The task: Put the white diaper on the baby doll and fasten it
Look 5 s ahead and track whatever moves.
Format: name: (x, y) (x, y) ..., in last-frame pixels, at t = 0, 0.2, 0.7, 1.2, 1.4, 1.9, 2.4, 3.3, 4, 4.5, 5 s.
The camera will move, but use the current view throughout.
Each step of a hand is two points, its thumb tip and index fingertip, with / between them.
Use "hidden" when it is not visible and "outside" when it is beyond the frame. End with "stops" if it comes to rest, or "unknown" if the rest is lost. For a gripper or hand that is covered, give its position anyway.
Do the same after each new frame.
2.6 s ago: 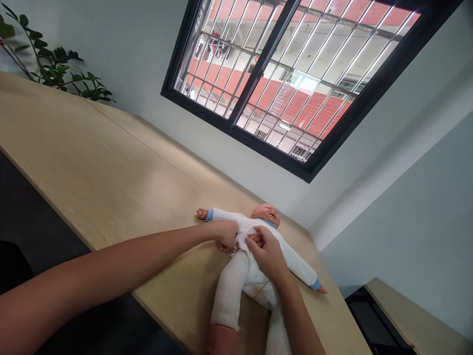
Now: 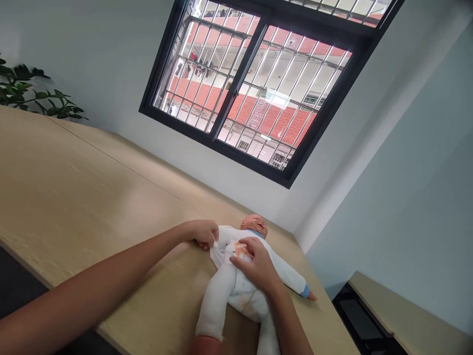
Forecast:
white diaper: (245, 284) (244, 287) (244, 283) (245, 282) (244, 282) (240, 283) (258, 283) (254, 286) (253, 286) (254, 289) (258, 290)
left hand: (211, 246)/(217, 240) (207, 240)/(213, 236) (209, 246)/(209, 244) (206, 258)/(210, 250) (207, 257)/(207, 249) (227, 234)/(217, 236) (251, 245)/(243, 248) (255, 266)/(253, 256) (255, 259)/(253, 255) (257, 263)/(251, 257) (258, 263)/(252, 257)
right hand: (233, 259)/(237, 245) (233, 263)/(235, 254) (245, 245)/(249, 256) (243, 247)/(246, 256) (243, 248)/(246, 257) (235, 254)/(232, 260) (228, 264)/(228, 271) (277, 261)/(280, 268) (272, 265)/(279, 278) stops

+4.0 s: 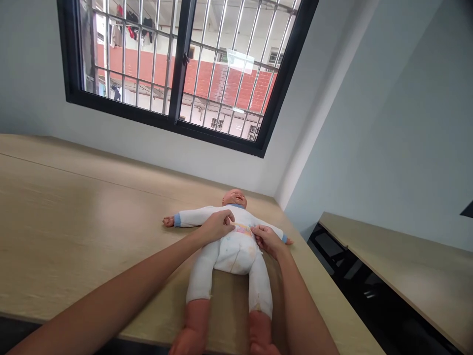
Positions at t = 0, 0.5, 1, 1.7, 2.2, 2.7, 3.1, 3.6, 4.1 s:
white diaper: (237, 248) (238, 250) (242, 250) (251, 250) (248, 249) (244, 249) (240, 248) stops

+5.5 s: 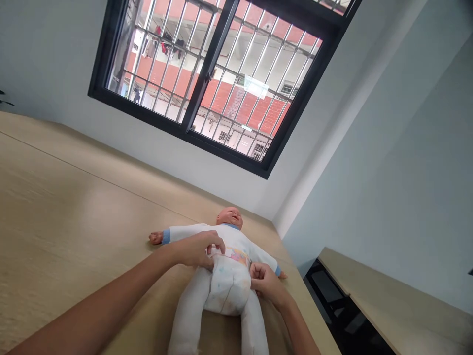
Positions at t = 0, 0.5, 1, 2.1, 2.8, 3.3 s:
white diaper: (229, 281) (223, 276) (223, 275) (224, 276) (225, 272) (226, 277)
left hand: (211, 268)/(222, 257) (206, 253)/(216, 253) (209, 248)/(214, 249) (217, 253)/(215, 251) (213, 256)/(213, 252) unknown
right hand: (246, 284)/(254, 281) (244, 273)/(248, 274) (243, 270)/(247, 275) (242, 271)/(253, 277) (244, 267)/(252, 278) (246, 256)/(249, 267)

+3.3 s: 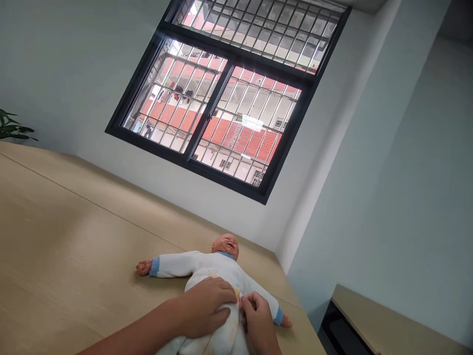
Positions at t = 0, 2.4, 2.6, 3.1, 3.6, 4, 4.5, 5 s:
white diaper: (218, 323) (221, 306) (219, 310) (215, 317) stops
right hand: (242, 294)/(246, 309) (243, 292)/(247, 308) (245, 293)/(250, 306) (240, 288)/(246, 310) (236, 291)/(236, 302) stops

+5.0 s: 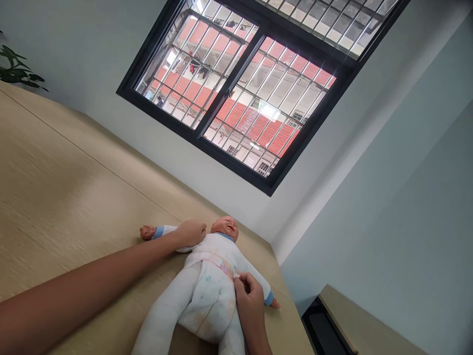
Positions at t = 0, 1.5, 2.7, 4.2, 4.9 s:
left hand: (204, 229)/(200, 235) (205, 229)/(201, 235) (205, 230)/(201, 235) (208, 209)/(195, 219) (214, 246)/(205, 244)

